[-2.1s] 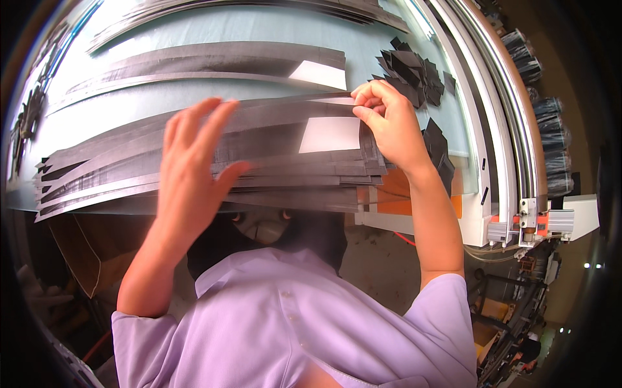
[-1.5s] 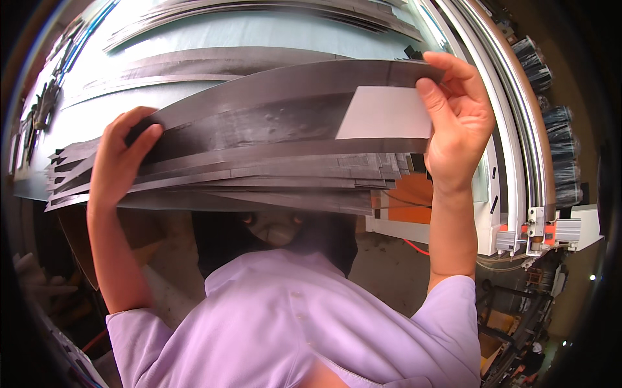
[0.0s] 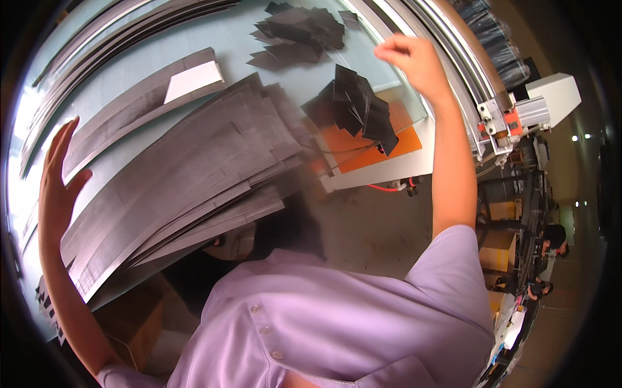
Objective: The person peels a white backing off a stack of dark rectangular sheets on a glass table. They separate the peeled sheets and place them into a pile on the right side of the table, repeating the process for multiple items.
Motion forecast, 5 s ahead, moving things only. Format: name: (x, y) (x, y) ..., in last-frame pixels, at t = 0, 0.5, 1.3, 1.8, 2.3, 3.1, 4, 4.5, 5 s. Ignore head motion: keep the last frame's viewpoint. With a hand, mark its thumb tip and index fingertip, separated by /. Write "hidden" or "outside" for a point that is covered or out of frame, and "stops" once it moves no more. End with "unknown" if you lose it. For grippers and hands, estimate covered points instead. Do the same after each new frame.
small dark angled piece: hidden (368, 121) (364, 126) (364, 132) (364, 131) (362, 126) (363, 91) stops
small glossy trapezoid patch: hidden hidden hidden hidden hidden hidden (356, 129) (356, 113) (291, 211)
left hand: (78, 174)/(77, 123) (234, 236)/(218, 181) (256, 255)/(237, 202) (261, 258)/(242, 205) (258, 259)/(245, 211) (265, 264)/(247, 212) (306, 264)/(310, 222) (297, 269)/(301, 227) (286, 240)/(263, 185)
right hand: (379, 53)/(378, 53) (383, 138)/(380, 120) (376, 145)/(374, 128) (375, 150)/(377, 133) (375, 143)/(374, 133) (385, 122)/(382, 117) (373, 157)/(366, 134) (380, 124)/(380, 119) (302, 187)/(299, 193)

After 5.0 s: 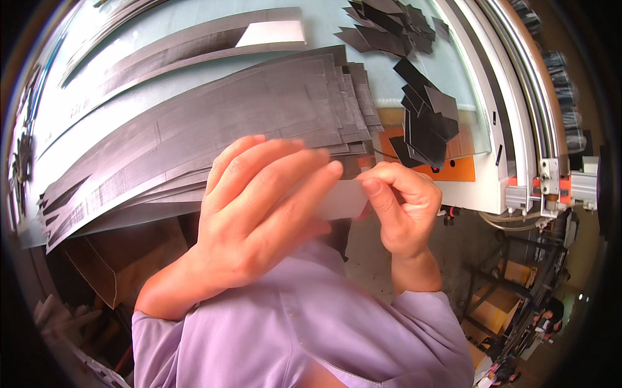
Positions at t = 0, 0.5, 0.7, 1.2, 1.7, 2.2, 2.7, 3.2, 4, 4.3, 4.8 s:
long dark sheet: (194, 126) (194, 126) (194, 126) (194, 126) (194, 126) (194, 126) (194, 126) (194, 126) (158, 109) (149, 51) (181, 53)
small glossy trapezoid patch: (340, 200) (300, 170) (271, 130) (270, 114) (271, 113) (272, 112) (275, 113) (278, 111) (289, 63) (278, 9) (267, 40)
left hand: (326, 229)/(327, 162) (288, 205)/(279, 132) (253, 160)/(249, 108) (253, 139)/(246, 96) (255, 139)/(247, 95) (257, 138)/(249, 94) (218, 146)/(216, 121) (199, 162)/(192, 123) (107, 145)/(98, 122) (76, 75)/(81, 61) (142, 83)/(147, 40)
right hand: (363, 178)/(356, 184) (339, 137)/(334, 144) (351, 101)/(350, 82) (354, 100)/(346, 98) (353, 102)/(344, 98) (334, 112)/(321, 109) (312, 126)/(313, 111) (302, 86)/(293, 71) (312, 21)/(332, 16) outside (273, 63)/(272, 26)

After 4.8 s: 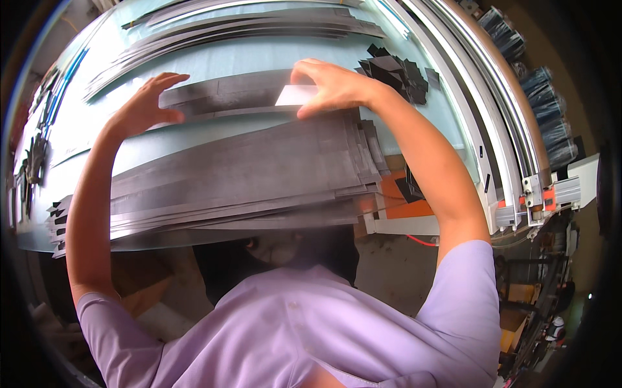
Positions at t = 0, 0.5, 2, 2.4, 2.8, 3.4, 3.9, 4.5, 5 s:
long dark sheet: (222, 96) (206, 93) stops
small glossy trapezoid patch: hidden hidden (418, 171) (418, 171) (421, 170) (368, 222) (332, 188) (317, 167) (316, 166)
left hand: (179, 117)/(187, 77) (167, 112)/(177, 72) (326, 255)/(326, 208) (329, 260)/(331, 218) (329, 264)/(336, 223) (352, 247)/(364, 195) (315, 210)/(321, 165) (304, 186)/(306, 149) (303, 186)/(306, 148)
right hand: (301, 116)/(299, 82) (414, 88)/(413, 80) (423, 199)/(428, 189) (424, 196)/(426, 191) (430, 187)/(432, 183) (389, 205)/(388, 204) (370, 169)/(377, 154) (377, 154)/(373, 151) (376, 154)/(372, 152)

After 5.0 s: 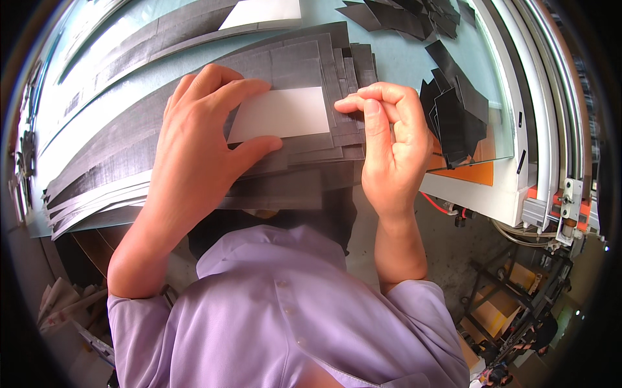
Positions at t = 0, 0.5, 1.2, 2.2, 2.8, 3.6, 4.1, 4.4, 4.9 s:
long dark sheet: (155, 118) (155, 118) (155, 118) (155, 118) (155, 118) (153, 133) (138, 127) (125, 95) (170, 44)
small glossy trapezoid patch: (280, 113) (282, 113) (282, 113) (286, 106) (286, 106) (285, 112) (268, 81) (291, 15) (284, 19)
left hand: (258, 142)/(259, 89) (258, 142)/(261, 89) (259, 142)/(260, 90) (194, 162)/(197, 133) (196, 163)/(186, 118) (185, 157)/(144, 95) (92, 145)/(97, 136) (79, 150)/(81, 140) (100, 73)/(105, 65)
right hand: (369, 98)/(363, 94) (364, 99)/(359, 96) (353, 106)/(341, 102) (257, 168)/(240, 130) (320, 111)/(320, 57) (317, 65)/(328, 57) outside outside outside

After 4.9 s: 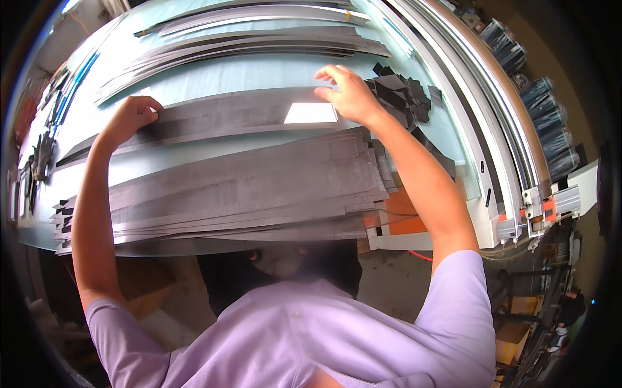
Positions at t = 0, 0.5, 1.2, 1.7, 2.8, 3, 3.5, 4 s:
long dark sheet: (219, 114) (231, 109) (215, 111) stops
small glossy trapezoid patch: (311, 113) (298, 110) (313, 113) stops
small glossy trapezoid patch: hidden hidden hidden (425, 191) (357, 231) (354, 219) (327, 169) (326, 171)
left hand: (153, 117)/(158, 112) (166, 143)/(181, 102) (160, 144)/(176, 102) (287, 240)/(291, 212) (355, 257)/(357, 204) (349, 247)/(351, 194) (314, 189)/(317, 153) (312, 193)/(317, 157)
right hand: (314, 93)/(318, 80) (311, 134)/(305, 101) (447, 124)/(445, 126) (424, 219)/(425, 200) (376, 213)/(372, 206) (379, 201)/(372, 197) (389, 166)/(385, 164) (389, 167)/(385, 167)

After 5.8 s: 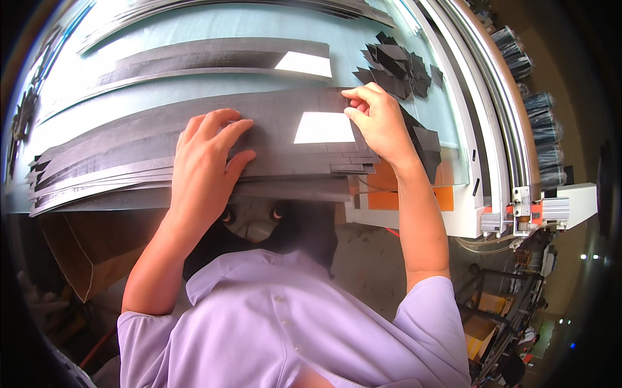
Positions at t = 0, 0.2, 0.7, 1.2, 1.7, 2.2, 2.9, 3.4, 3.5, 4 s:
long dark sheet: (238, 114) (244, 123) (227, 95) (210, 62) (231, 51) (265, 58) stops
small glossy trapezoid patch: (325, 128) (327, 128) (364, 96) (308, 71) (301, 61) (316, 64) stops
small glossy trapezoid patch: hidden hidden hidden hidden hidden (415, 166) (413, 163) (451, 142) (385, 164) (350, 163)
left hand: (241, 154)/(245, 123) (237, 154)/(240, 110) (106, 116)/(108, 104) (152, 60)/(162, 42) (155, 83)/(179, 40) (192, 157)/(213, 114) (298, 221)/(304, 181) (320, 224)/(332, 177) (330, 219)/(348, 163) (327, 189)/(344, 135)
right hand: (346, 109)/(346, 99) (346, 102)/(354, 100) (408, 57)/(420, 61) (315, 57)/(323, 42) (310, 82)/(304, 50) (428, 178)/(426, 166) (416, 182)/(414, 173) (454, 158)/(460, 152) (415, 165)/(418, 157) (371, 156)/(365, 152)

